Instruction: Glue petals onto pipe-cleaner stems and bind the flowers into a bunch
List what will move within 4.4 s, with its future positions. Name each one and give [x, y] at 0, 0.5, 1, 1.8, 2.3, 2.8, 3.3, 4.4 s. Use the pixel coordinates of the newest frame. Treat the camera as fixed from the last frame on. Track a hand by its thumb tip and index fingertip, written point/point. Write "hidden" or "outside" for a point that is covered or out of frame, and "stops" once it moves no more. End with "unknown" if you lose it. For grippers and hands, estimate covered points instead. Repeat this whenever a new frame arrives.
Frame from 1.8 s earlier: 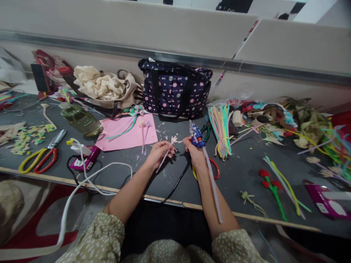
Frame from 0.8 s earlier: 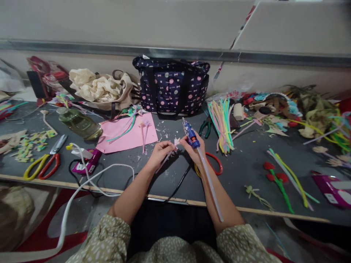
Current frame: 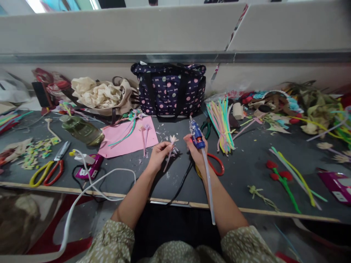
blue hot glue gun: [197, 136] [187, 143] [182, 146] [182, 146] [181, 146] [187, 141] [181, 142] [195, 138]
pink pipe-cleaner flower: [171, 150] [165, 146] [163, 147] [164, 147] [163, 147] [162, 146] [158, 148] [166, 150]
left hand: [173, 145]/[173, 148] [166, 141]/[166, 143] [164, 140]/[164, 143] [165, 140]/[164, 144] [165, 140]/[164, 143] [163, 140]/[163, 141] [159, 138]/[159, 140] [169, 143]/[169, 144]
right hand: [185, 138]/[187, 138] [177, 145]/[176, 146] [172, 150]/[173, 149] [172, 151]/[175, 153] [171, 152]/[175, 153] [178, 143]/[182, 146] [178, 148]/[180, 146] [183, 141]/[186, 141]

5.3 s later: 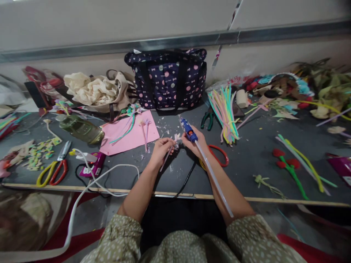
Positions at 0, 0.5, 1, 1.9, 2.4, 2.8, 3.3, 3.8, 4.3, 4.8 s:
blue hot glue gun: [189, 131] [190, 131] [190, 131] [191, 131] [190, 131] [195, 129] [194, 132] [183, 141] stops
pink pipe-cleaner flower: [171, 149] [171, 149] [172, 148] [172, 148] [172, 149] [172, 146] [169, 143] [164, 144] stops
left hand: [175, 143]/[175, 144] [176, 143]/[177, 145] [177, 144]/[177, 146] [177, 143]/[177, 145] [178, 143]/[178, 145] [177, 140]/[176, 141] [171, 137]/[171, 138] [164, 135]/[166, 136] stops
right hand: [183, 137]/[184, 134] [183, 138]/[184, 136] [183, 138]/[185, 136] [183, 137]/[185, 136] [184, 137]/[185, 135] [185, 134]/[187, 133] [184, 134]/[185, 135] [173, 146]/[174, 144] [172, 146]/[175, 146] [172, 146]/[177, 148]

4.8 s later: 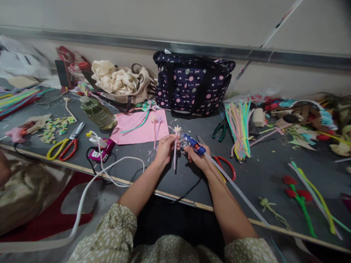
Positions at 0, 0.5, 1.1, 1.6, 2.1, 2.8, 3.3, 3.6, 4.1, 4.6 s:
blue hot glue gun: [195, 145] [194, 145] [193, 146] [204, 138] [191, 133] [190, 128] [201, 137] [200, 137] [201, 138] [212, 136]
pink pipe-cleaner flower: [176, 144] [176, 144] [176, 145] [173, 142] [168, 142] [162, 142] [175, 143] [176, 143] [178, 144] [180, 143]
left hand: [178, 136]/[179, 138] [178, 136]/[179, 138] [178, 136]/[178, 138] [175, 133]/[175, 135] [169, 131]/[169, 134] [166, 130]/[164, 135] [187, 143]/[181, 141] [188, 145]/[181, 143] [190, 147]/[184, 145] [186, 140]/[186, 144]
right hand: [184, 148]/[187, 151] [183, 149]/[185, 150] [183, 149]/[184, 149] [194, 141]/[197, 144] [185, 140]/[187, 138] [181, 133]/[185, 133] [188, 137]/[193, 138] [188, 140]/[190, 140] [188, 143]/[191, 143] [196, 138]/[201, 139]

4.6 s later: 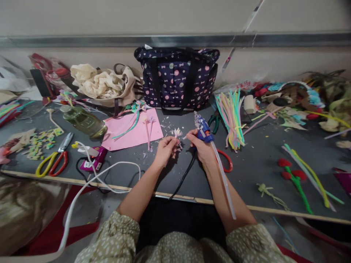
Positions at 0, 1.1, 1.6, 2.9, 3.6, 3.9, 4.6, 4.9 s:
blue hot glue gun: [203, 130] [204, 131] [201, 131] [192, 136] [195, 133] [194, 134] [198, 131] [195, 132]
right hand: [188, 135]/[193, 134] [188, 134]/[195, 137] [187, 136]/[193, 137] [179, 140]/[184, 137] [186, 139]/[189, 137] stops

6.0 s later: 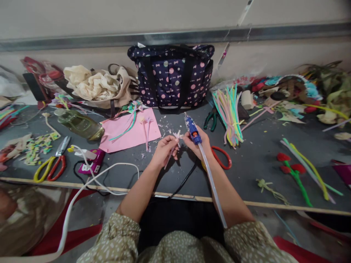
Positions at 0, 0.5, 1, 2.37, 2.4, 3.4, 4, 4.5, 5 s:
blue hot glue gun: [193, 131] [193, 131] [193, 132] [195, 134] [195, 134] [193, 134] [193, 133] [198, 131] [187, 139]
pink pipe-cleaner flower: [174, 146] [174, 149] [175, 149] [173, 140] [173, 140] [165, 141] [161, 141] [162, 141] [164, 141]
left hand: [179, 140]/[177, 142] [180, 141]/[178, 144] [181, 143]/[179, 145] [176, 139]/[177, 140] [176, 139]/[177, 141] [166, 133]/[168, 135] [160, 130]/[162, 133] [162, 131]/[161, 136] [162, 133]/[163, 135]
right hand: [184, 138]/[187, 136] [186, 138]/[188, 136] [185, 138]/[187, 135] [182, 137]/[186, 136] [182, 137]/[186, 136] [183, 136]/[183, 138] [184, 134]/[188, 134] [189, 131]/[189, 134] [175, 144]/[176, 144]

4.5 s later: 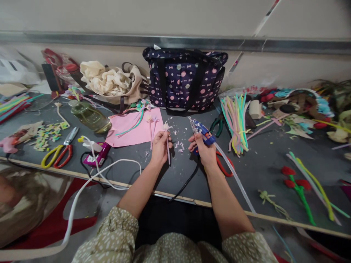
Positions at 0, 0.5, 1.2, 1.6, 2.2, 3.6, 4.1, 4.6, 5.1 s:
blue hot glue gun: [205, 134] [193, 141] [191, 143] [190, 143] [189, 143] [182, 144] [181, 144] [197, 136] [199, 136]
pink pipe-cleaner flower: [167, 141] [170, 141] [171, 142] [171, 142] [171, 142] [159, 140] [158, 140] [169, 142] [170, 141]
left hand: [169, 131]/[167, 135] [169, 133]/[169, 135] [171, 134]/[170, 139] [171, 134]/[171, 139] [171, 134]/[170, 140] [156, 129]/[157, 134] [156, 129]/[158, 133] [179, 138]/[177, 139] [180, 138]/[180, 139]
right hand: [196, 134]/[195, 137] [181, 145]/[182, 146] [179, 146]/[181, 146] [178, 148]/[183, 151] [178, 148]/[183, 151] [183, 151]/[184, 147] [182, 151]/[183, 146] [184, 141]/[187, 142] [184, 140]/[190, 139]

